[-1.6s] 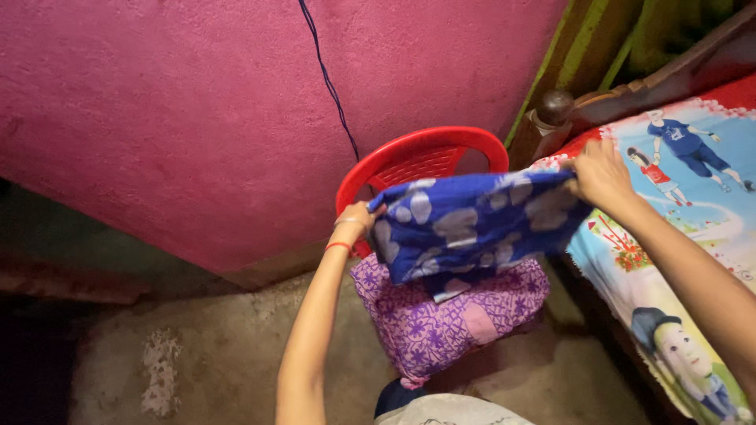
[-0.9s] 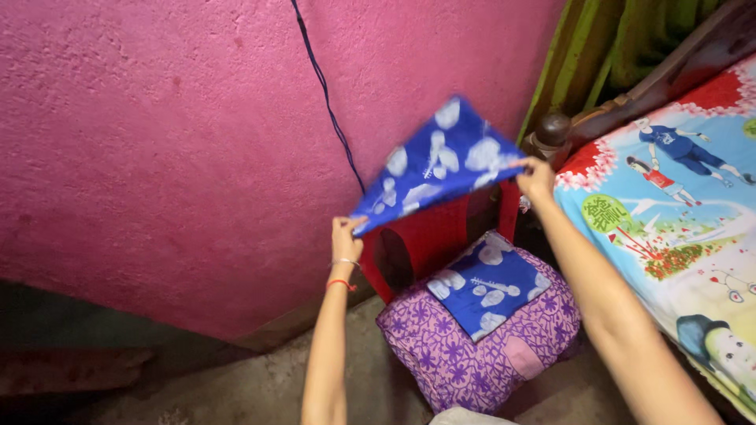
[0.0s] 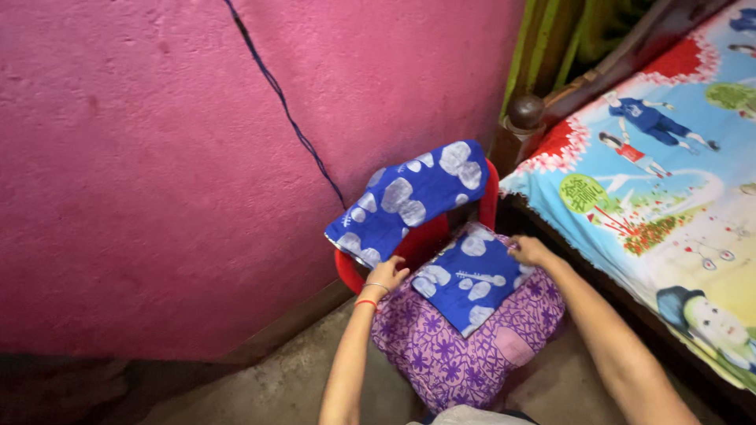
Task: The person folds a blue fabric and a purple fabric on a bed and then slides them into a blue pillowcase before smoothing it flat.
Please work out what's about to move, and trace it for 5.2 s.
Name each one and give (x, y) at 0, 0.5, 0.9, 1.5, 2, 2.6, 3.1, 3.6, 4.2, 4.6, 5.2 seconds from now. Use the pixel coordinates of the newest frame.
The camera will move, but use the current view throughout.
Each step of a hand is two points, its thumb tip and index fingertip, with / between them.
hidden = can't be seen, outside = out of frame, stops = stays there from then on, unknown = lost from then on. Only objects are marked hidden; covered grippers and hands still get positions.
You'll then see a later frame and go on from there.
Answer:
blue patterned pillowcase: (472, 281) (477, 279) (477, 283) (500, 250) (608, 299) (611, 285) (569, 292) (685, 231) outside outside outside
left hand: (408, 271)/(402, 260) (444, 284)/(428, 280) (452, 279)/(444, 280) (556, 265)/(547, 246) (520, 305)/(513, 296) (480, 278)/(475, 275) (640, 231)/(597, 165) outside outside outside outside
right hand: (503, 252)/(503, 241) (515, 298)/(511, 290) (501, 302)/(498, 294) (578, 250)/(565, 245) outside/(726, 239) outside (677, 303)/(690, 249) outside outside outside outside

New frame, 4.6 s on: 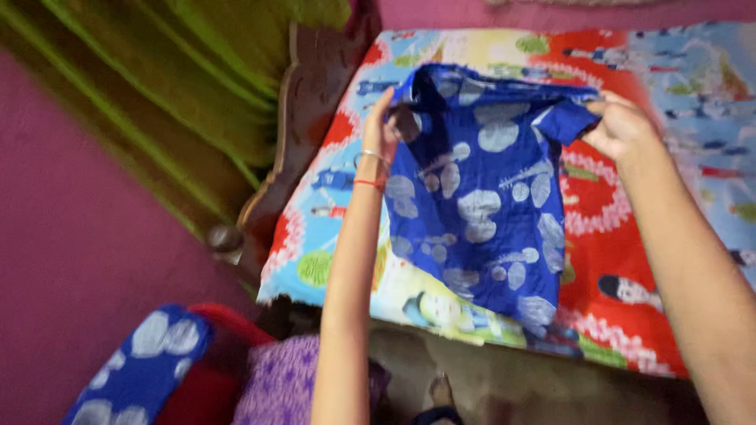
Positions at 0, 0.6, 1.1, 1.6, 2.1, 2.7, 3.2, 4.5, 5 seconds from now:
blue patterned pillowcase: (478, 195) (511, 142) (488, 229) (469, 212) stops
purple floral pillow: (289, 384) (289, 384) (289, 384) (289, 384) (289, 384) outside outside (376, 341) (519, 276)
left hand: (387, 92)/(396, 97) (423, 136)/(417, 120) (436, 274)/(423, 263) (404, 298)/(388, 289) (289, 388)/(272, 384) (235, 421)/(205, 421) (249, 411)/(213, 422) (328, 343)/(317, 324) (453, 285)/(444, 273)
right hand: (586, 105)/(578, 90) (600, 121)/(596, 105) (560, 273)/(549, 264) (503, 268)/(497, 259) (371, 321)/(361, 314) (319, 388)/(311, 355) (312, 400)/(332, 355) (424, 307)/(434, 283) (559, 244)/(572, 216)

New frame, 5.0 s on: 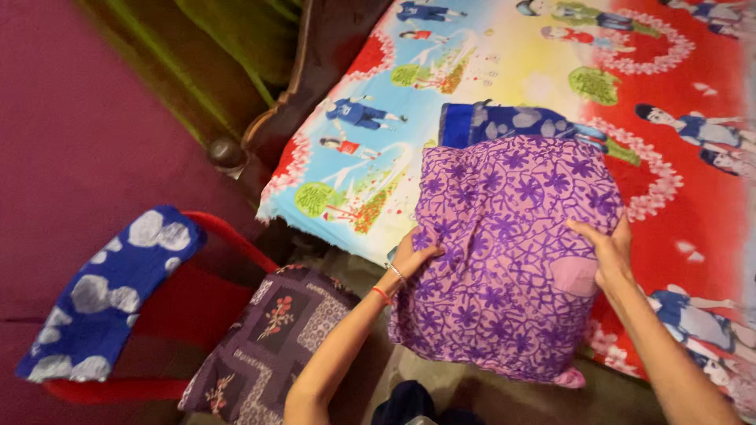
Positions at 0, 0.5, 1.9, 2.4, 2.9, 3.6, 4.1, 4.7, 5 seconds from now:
blue patterned pillowcase: (514, 123) (514, 123) (535, 83) outside (507, 31) (485, 88) outside (479, 82) (476, 77)
purple floral pillow: (514, 254) (521, 216) (519, 104) stops
left hand: (441, 250)/(435, 236) (464, 216)/(454, 203) (460, 99)/(461, 107) (439, 15)/(439, 23) (436, 21)/(424, 5) (438, 121)/(436, 128) (420, 26)/(412, 17) (432, 148)/(423, 146) (444, 142)/(440, 131)
right hand: (569, 227)/(595, 197) (567, 184)/(588, 166) (622, 90)/(617, 88) (588, 11)/(585, 10) outside (539, 112)/(541, 122) (569, 5)/outside (554, 127)/(557, 127) (544, 151)/(549, 165)

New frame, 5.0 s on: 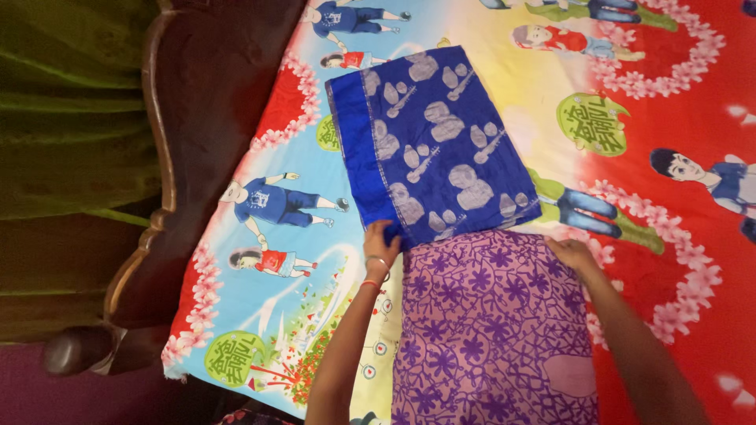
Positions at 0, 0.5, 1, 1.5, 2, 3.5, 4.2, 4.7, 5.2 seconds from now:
blue patterned pillowcase: (431, 148) (432, 144) (428, 142) (427, 134) (425, 133) (410, 159) (414, 179) (410, 179) (420, 191)
purple floral pillow: (496, 331) (499, 334) (479, 327) (453, 294) (451, 300) (447, 314) (469, 344) (470, 353) (468, 367)
left hand: (398, 239)/(390, 223) (435, 241)/(431, 230) (416, 245)/(417, 236) (414, 210)/(410, 197) (429, 210)/(431, 200) (369, 268)/(362, 269) (407, 307)/(414, 306) (486, 221)/(485, 214) (527, 277)/(532, 267)
right hand: (538, 237)/(545, 250) (540, 257)/(557, 251) (499, 275)/(522, 266) (455, 224)/(461, 208) (490, 228)/(490, 221) (404, 256)/(398, 243) (494, 250)/(499, 245) (488, 259)/(506, 248) (487, 273)/(498, 258)

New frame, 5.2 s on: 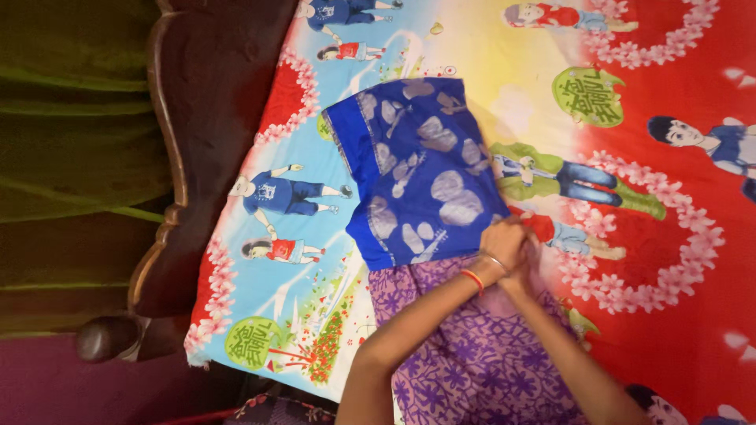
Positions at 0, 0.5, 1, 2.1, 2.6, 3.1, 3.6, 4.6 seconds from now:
blue patterned pillowcase: (416, 171) (414, 172) (413, 172) (416, 183) (414, 187) (415, 193) (410, 206) (424, 205)
purple floral pillow: (472, 336) (469, 332) (474, 327) (481, 336) (478, 340) (486, 343) (474, 358) (467, 363)
left hand: (523, 245)/(527, 235) (375, 258)/(354, 248) (381, 253)/(385, 248) (404, 301)/(409, 286) (417, 283)/(401, 274) (483, 249)/(478, 224) (510, 283)/(506, 265) (366, 285)/(361, 277)
right hand: (486, 246)/(496, 231) (450, 258)/(450, 245) (387, 288)/(401, 251) (408, 270)/(410, 254) (504, 248)/(513, 236) (485, 258)/(500, 233) (481, 284)/(484, 265) (444, 311)/(447, 310)

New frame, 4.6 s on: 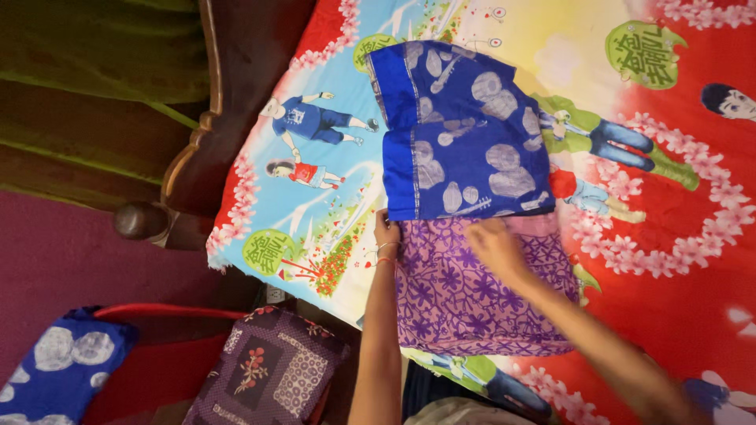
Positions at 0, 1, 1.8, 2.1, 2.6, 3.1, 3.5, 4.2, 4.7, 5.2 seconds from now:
blue patterned pillowcase: (461, 136) (470, 129) (467, 155) (456, 154) (446, 163) (472, 172) (472, 169) (469, 166) (479, 155) (471, 155)
purple floral pillow: (484, 283) (513, 268) (499, 287) (493, 292) (482, 305) (486, 304) (486, 304) (486, 304) (500, 292) (484, 287)
left hand: (393, 210)/(389, 202) (493, 228)/(478, 217) (489, 232)/(488, 220) (548, 198)/(535, 187) (555, 215)/(554, 217) (531, 261)/(538, 248) (414, 260)/(407, 251) (397, 250)/(396, 248) (461, 234)/(459, 231) (436, 256)/(423, 249)
right hand: (468, 234)/(471, 234) (484, 192)/(500, 176) (549, 214)/(549, 219) (532, 230)/(534, 217) (505, 239)/(507, 228) (527, 251)/(529, 240) (555, 264)/(561, 258) (489, 276)/(485, 270) (458, 252)/(483, 222) (455, 216)/(462, 197)

